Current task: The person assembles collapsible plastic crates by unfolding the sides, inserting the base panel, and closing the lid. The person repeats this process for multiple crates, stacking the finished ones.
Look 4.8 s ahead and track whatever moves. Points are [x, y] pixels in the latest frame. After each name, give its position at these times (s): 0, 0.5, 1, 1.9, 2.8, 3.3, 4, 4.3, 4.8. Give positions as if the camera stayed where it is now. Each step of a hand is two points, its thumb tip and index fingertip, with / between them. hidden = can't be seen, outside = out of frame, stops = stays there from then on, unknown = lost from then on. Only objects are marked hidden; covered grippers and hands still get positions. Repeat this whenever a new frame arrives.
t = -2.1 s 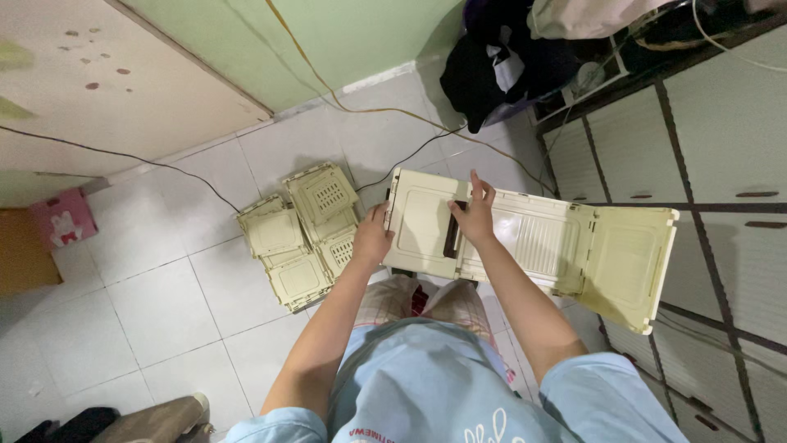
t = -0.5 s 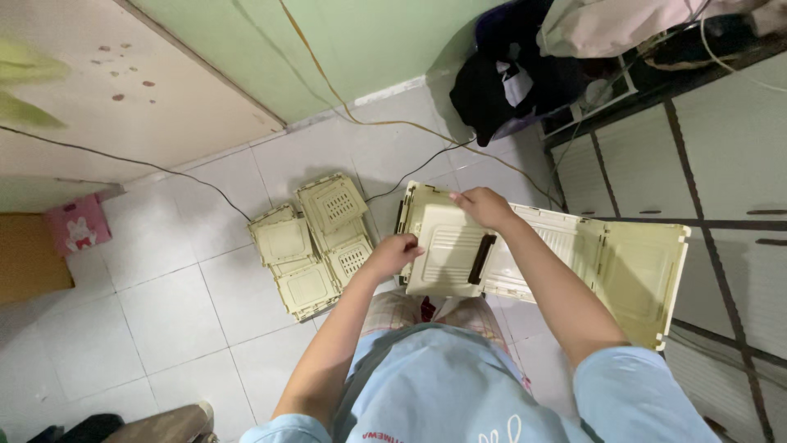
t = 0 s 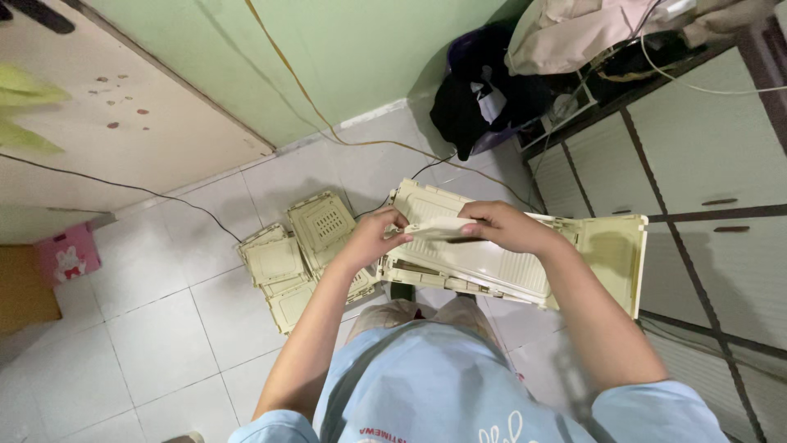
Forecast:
cream side panel with brown handle: [610, 261] [610, 261] [610, 261] [610, 261] [555, 251] [548, 249] [554, 246] [564, 221] [556, 241]
left hand: [411, 238]/[405, 228] [422, 264]/[429, 261] [412, 263]/[421, 257] [458, 251]/[452, 243] [551, 271]/[533, 247] [524, 247]/[503, 251] [527, 245]/[511, 250] [527, 239]/[514, 231] [514, 235]/[503, 210]
right hand: [462, 231]/[462, 230] [483, 262]/[471, 261] [481, 267]/[481, 246] [536, 274]/[535, 255] [573, 273]/[586, 251] [582, 273]/[583, 260] [595, 273]/[588, 262] [609, 262]/[607, 252] [589, 286]/[581, 273]

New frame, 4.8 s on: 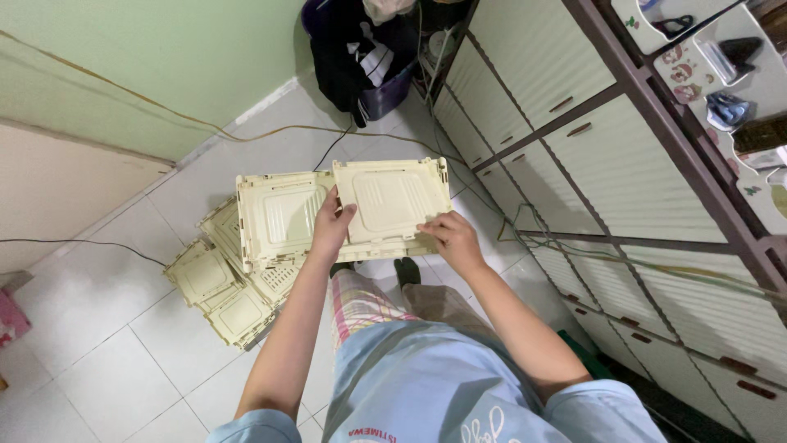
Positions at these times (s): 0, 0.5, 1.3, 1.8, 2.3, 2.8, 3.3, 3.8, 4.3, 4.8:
left hand: [354, 206]/[341, 182] [350, 224]/[344, 202] [366, 229]/[351, 203] [342, 232]/[325, 206] [221, 240]/[226, 231] [231, 240]/[235, 231] [237, 246]/[238, 246] [250, 267]/[246, 253] [246, 275]/[240, 254] [250, 241]/[251, 245]
right hand: [433, 236]/[418, 227] [422, 253]/[410, 247] [451, 214]/[448, 214] [453, 212]/[452, 194] [323, 239]/[322, 212] [327, 242]/[328, 217] [330, 240]/[328, 216] [326, 242]/[328, 214] stops

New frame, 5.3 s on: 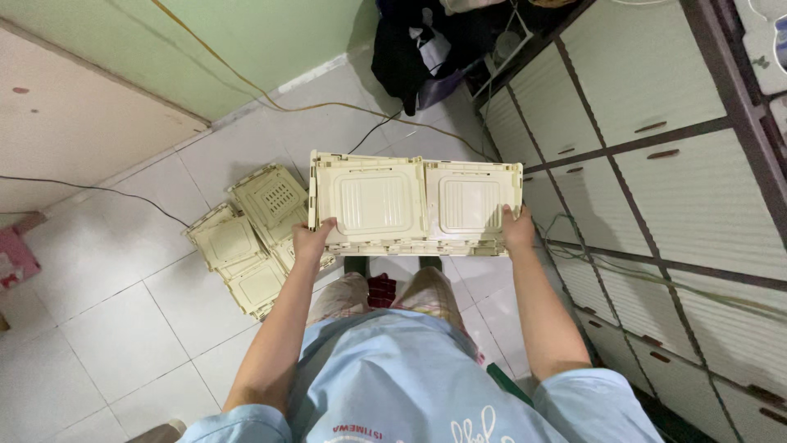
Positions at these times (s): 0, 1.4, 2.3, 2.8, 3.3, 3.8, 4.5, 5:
cream collapsible plastic crate: [417, 207] [413, 217] [415, 223] [417, 223] [416, 222] [423, 223] [386, 234] [300, 271]
cream side panel with brown handle: [373, 203] [375, 220] [376, 224] [377, 225] [370, 223] [372, 223] [331, 241] [245, 275]
cream side panel with brown handle: [471, 204] [465, 210] [465, 218] [467, 219] [465, 213] [471, 209] [438, 219] [360, 261]
left hand: [334, 220]/[310, 223] [336, 241]/[319, 240] [335, 244]/[318, 239] [337, 245]/[322, 244] [332, 242]/[320, 245] [333, 245]/[322, 246] [286, 260]/[282, 262] [170, 303]/[195, 296]
right hand: [505, 205]/[517, 205] [506, 163]/[506, 167] [509, 169]/[510, 169] [507, 172]/[508, 171] [499, 179]/[511, 169] [502, 173]/[510, 167] [463, 188]/[475, 170] [378, 231]/[388, 217]

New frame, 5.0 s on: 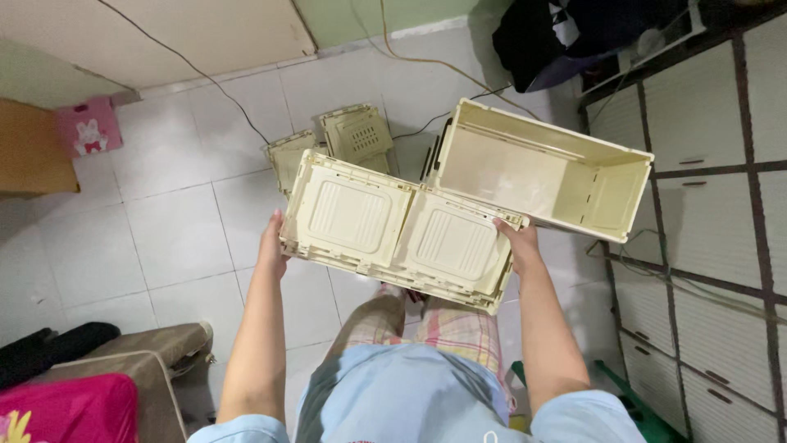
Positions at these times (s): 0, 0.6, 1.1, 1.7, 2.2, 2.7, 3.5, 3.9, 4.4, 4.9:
cream collapsible plastic crate: [401, 231] [353, 224] [338, 206] [331, 211] [326, 206] [333, 200] stops
cream side panel with brown handle: [349, 214] [309, 210] [307, 182] [302, 186] [295, 190] [309, 183] stops
cream side panel with brown handle: [454, 245] [401, 241] [372, 226] [361, 221] [358, 213] stops
left hand: [276, 213]/[293, 216] [230, 244]/[260, 224] [304, 215]/[298, 213] [315, 225]/[312, 221] [340, 208]/[318, 197] [461, 191]/[453, 160] [453, 155]/[459, 130] [460, 160]/[466, 138] [550, 234]/[564, 221] [586, 239]/[602, 232]
right hand: [494, 222]/[506, 213] [426, 216]/[434, 208] [395, 211]/[402, 207] [377, 207]/[389, 203] [405, 210]/[413, 205] [465, 193]/[474, 187] [457, 165]/[456, 165] [469, 167]/[470, 157] [585, 232]/[592, 223] [667, 262]/[672, 250]

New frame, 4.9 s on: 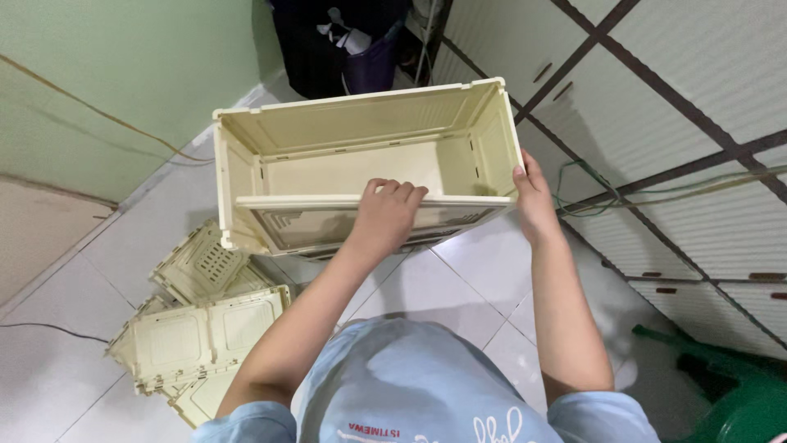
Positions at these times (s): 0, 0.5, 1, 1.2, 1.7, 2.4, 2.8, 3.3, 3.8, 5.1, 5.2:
crate door panel with tinted windows: [369, 219] [371, 226] [364, 208] [366, 199] [367, 205] [367, 209] [367, 208] [374, 216] [378, 215] [374, 195] [376, 204]
left hand: [415, 210]/[422, 191] [507, 211]/[507, 213] [489, 175]/[484, 162] [431, 175]/[434, 148] [379, 191]/[378, 156] [365, 210]/[355, 208] [356, 205]/[348, 201] [322, 277]/[324, 269] [322, 278]/[322, 270] [270, 222]/[278, 225] [264, 213]/[275, 221]
right hand: [518, 166]/[515, 150] [527, 172]/[518, 159] [532, 176]/[530, 161] [514, 202]/[519, 185] [411, 234]/[421, 204] [381, 251]/[391, 225] [346, 271]/[344, 248] [335, 259]/[335, 257] [337, 251]/[341, 253] [422, 232]/[418, 221] [416, 221]/[424, 215]

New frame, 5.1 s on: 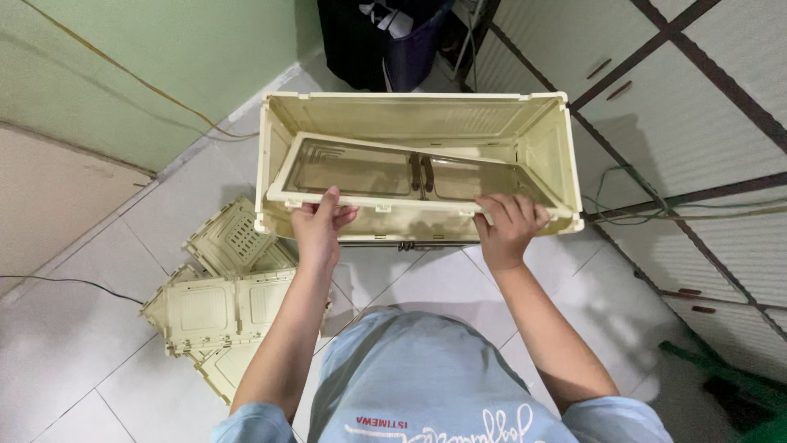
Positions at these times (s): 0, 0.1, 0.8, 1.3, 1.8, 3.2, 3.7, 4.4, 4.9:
crate door panel with tinted windows: [421, 176] [423, 185] [416, 181] [411, 187] [409, 186] [416, 214] [429, 226] [449, 221] [449, 221]
cream plastic crate with brown handles: [416, 164] [416, 164] [416, 164] [416, 164] [416, 164] [423, 187] [441, 206] [459, 201] [462, 199]
left hand: [330, 189]/[335, 193] [327, 179]/[334, 188] [388, 228]/[388, 215] [391, 240]/[395, 231] [390, 240]/[393, 231] [403, 256]/[394, 251] [434, 235]/[431, 230] [592, 160]/[591, 147] [597, 153]/[591, 148]
right hand: [478, 213]/[478, 202] [475, 201]/[487, 195] [449, 145]/[460, 132] [447, 166]/[450, 139] [429, 236]/[427, 215] [446, 262]/[441, 253] [447, 272]/[456, 245] [608, 158]/[612, 143] [607, 153]/[604, 144]

